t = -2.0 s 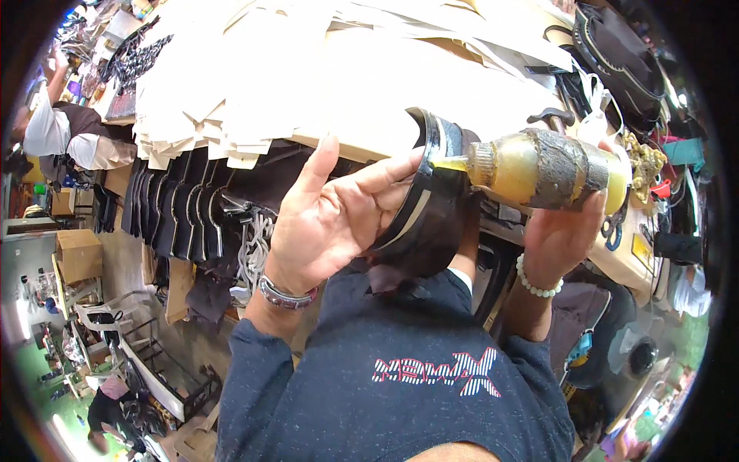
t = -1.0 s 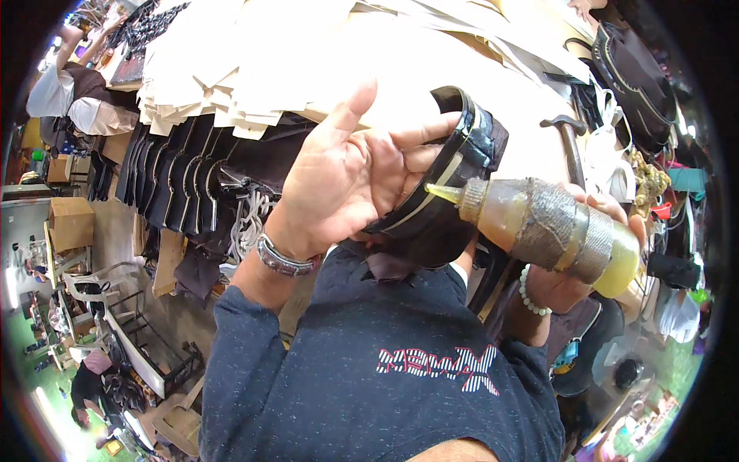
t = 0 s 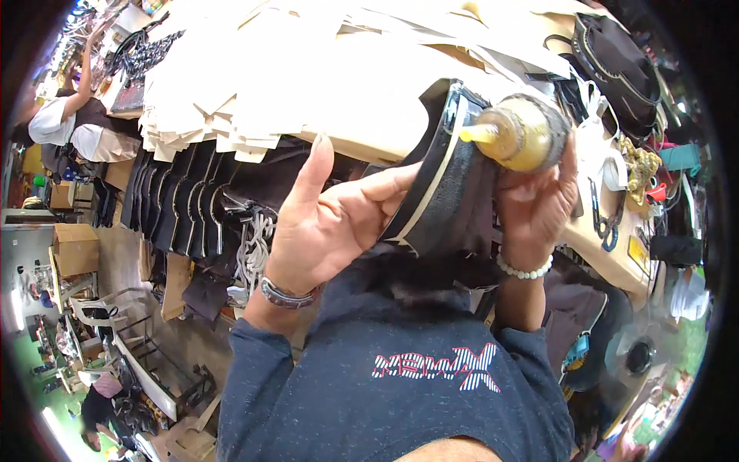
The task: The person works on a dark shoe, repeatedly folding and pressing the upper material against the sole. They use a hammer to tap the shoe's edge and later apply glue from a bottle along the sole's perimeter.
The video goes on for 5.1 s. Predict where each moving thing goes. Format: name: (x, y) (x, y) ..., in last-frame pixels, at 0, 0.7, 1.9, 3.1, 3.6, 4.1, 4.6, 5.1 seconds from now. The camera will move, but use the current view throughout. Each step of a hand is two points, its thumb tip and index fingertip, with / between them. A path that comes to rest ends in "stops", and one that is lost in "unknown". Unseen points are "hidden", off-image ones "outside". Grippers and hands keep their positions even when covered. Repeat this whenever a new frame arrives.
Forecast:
taped yellow glue bottle: (525, 133) (559, 148) (549, 224) (229, 128) (322, 139) (338, 130) (354, 123) (360, 119)
dark shoe upper: (448, 191) hidden (462, 183) (228, 241) (253, 230) (276, 222) (288, 215) (290, 211)
right hand: (573, 144)/(548, 113) (611, 176)/(617, 139) (590, 243)/(628, 190) (305, 63)/(244, 71) (356, 99)/(334, 84) (366, 108)/(372, 59) (379, 106)/(390, 55) (398, 94)/(395, 51)

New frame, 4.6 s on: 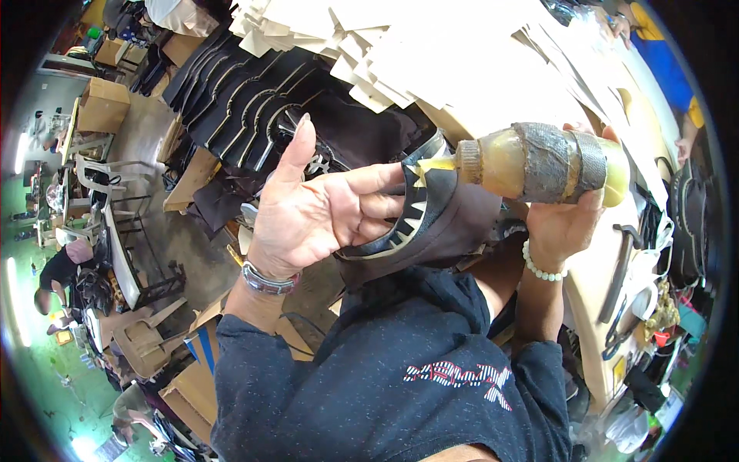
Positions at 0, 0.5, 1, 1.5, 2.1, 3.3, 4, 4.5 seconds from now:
taped yellow glue bottle: (540, 164) (542, 161) (549, 171) (549, 204) (548, 216) (529, 187) (562, 161) (561, 177)
dark shoe upper: (436, 217) (446, 219) (449, 228) (440, 232) (435, 234) (423, 204) (448, 199) (452, 203)
left hand: (283, 120)/(418, 166) (288, 115)/(428, 173) (294, 118)/(430, 180) (298, 113)/(437, 173) (313, 105)/(443, 164) (312, 104)/(424, 143) (318, 85)/(455, 122) (326, 86)/(457, 126)
right hand: (592, 189)/(597, 127) (602, 184)/(599, 125) (612, 201)/(609, 127) (610, 235)/(620, 154) (593, 242)/(627, 173) (579, 206)/(574, 177) (601, 183)/(626, 149) (598, 199)/(626, 158)

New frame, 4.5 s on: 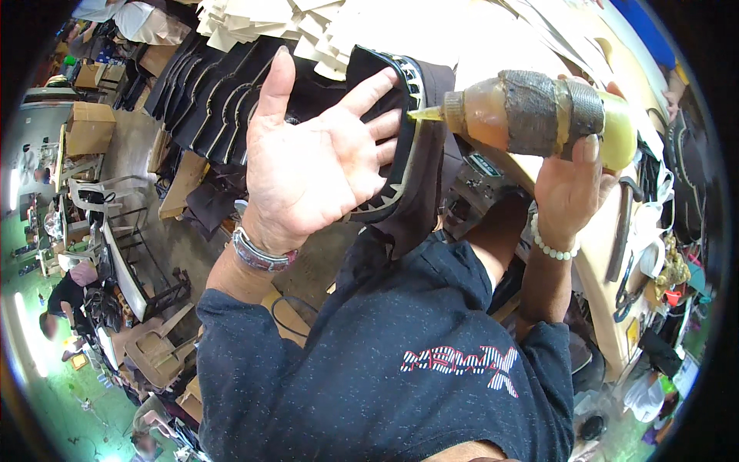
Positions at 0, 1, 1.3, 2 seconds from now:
taped yellow glue bottle: (536, 114) (495, 151) (499, 155) (511, 152)
dark shoe upper: (416, 152) (389, 167) (392, 168) (404, 176)
left hand: (268, 56)/(412, 75) (298, 97)/(388, 134) (297, 90)/(397, 127) (278, 93)/(395, 112)
right hand: (579, 128)/(606, 89) (558, 152)/(531, 117) (558, 162)/(545, 132) (545, 169)/(575, 130)

